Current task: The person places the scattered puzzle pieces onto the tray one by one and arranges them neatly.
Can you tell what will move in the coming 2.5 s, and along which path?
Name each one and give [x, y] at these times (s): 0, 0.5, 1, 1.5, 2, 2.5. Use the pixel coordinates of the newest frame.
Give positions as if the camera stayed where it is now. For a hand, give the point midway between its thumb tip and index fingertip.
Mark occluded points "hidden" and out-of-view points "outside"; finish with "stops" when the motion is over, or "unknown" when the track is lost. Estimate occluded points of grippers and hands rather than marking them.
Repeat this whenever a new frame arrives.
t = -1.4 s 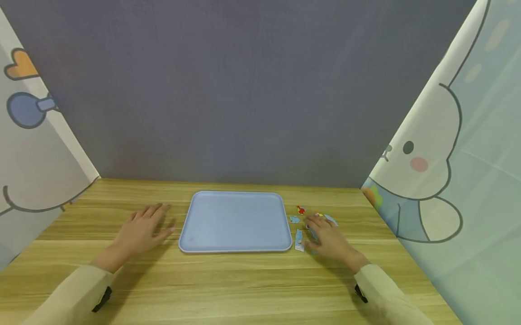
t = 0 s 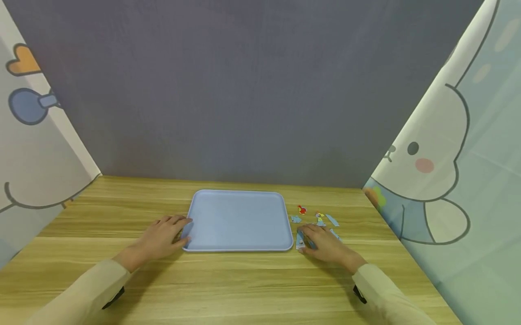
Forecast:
long blue and white puzzle piece: [300, 240] [300, 240] [301, 239] [302, 235] [294, 231] [286, 228]
right hand: [300, 244] [300, 246] [301, 245] [301, 239] [295, 235] [285, 231]

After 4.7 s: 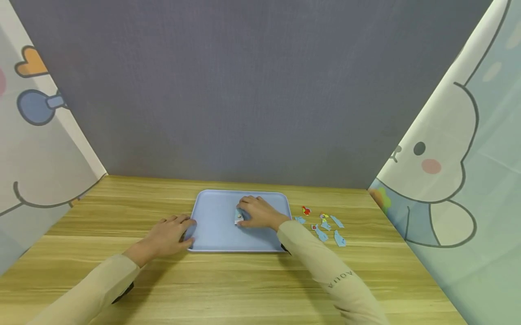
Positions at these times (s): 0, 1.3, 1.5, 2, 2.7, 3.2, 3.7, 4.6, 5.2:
long blue and white puzzle piece: [239, 217] [218, 208] stops
right hand: [234, 220] [212, 211] [210, 208] [209, 206] [208, 207] [210, 206] [216, 208] [233, 214] [248, 216]

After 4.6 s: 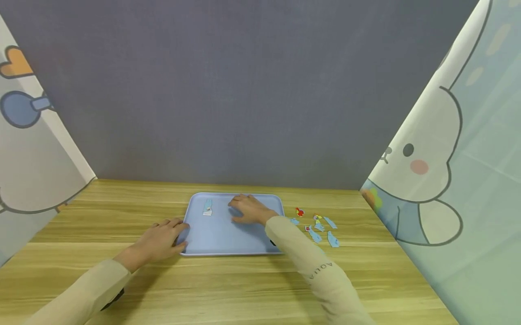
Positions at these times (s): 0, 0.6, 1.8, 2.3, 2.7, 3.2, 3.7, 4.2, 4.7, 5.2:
right hand: [227, 216] [241, 218] [268, 222] [280, 221] [288, 222] [292, 225] stops

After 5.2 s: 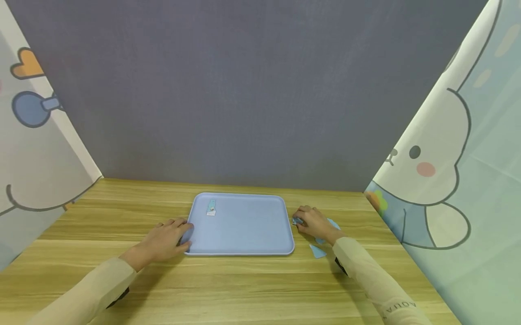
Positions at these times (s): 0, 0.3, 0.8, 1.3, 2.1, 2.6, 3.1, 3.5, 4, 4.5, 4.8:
small light blue puzzle piece: [297, 221] [296, 219] [290, 216] [280, 216] [263, 216] [252, 214] [244, 211] [236, 209] [232, 208] stops
right hand: [295, 226] [294, 224] [287, 220] [278, 220] [258, 221] [247, 219] [239, 215] [232, 214] [226, 212] stops

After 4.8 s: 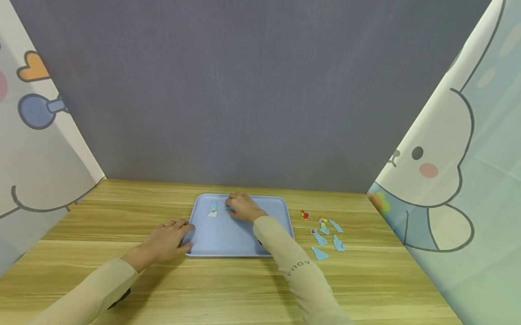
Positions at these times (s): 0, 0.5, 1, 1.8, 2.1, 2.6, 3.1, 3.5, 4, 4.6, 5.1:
right hand: [225, 213] [225, 213] [228, 213] [240, 216] [249, 218] [262, 219] [275, 215] [286, 213] [298, 216] [302, 218] [302, 219]

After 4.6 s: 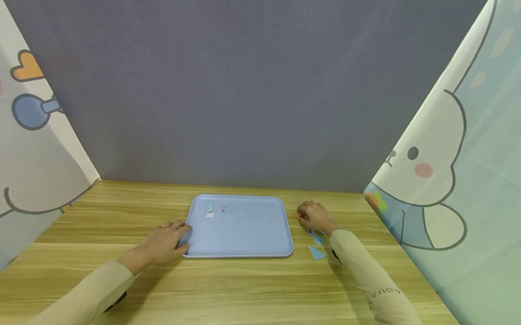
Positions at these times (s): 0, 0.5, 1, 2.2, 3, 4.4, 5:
small red puzzle piece: [302, 215] [303, 216] [302, 215] [299, 210] [282, 210] [254, 209] [247, 207]
right hand: [299, 218] [300, 219] [300, 219] [297, 215] [279, 215] [249, 215] [243, 213]

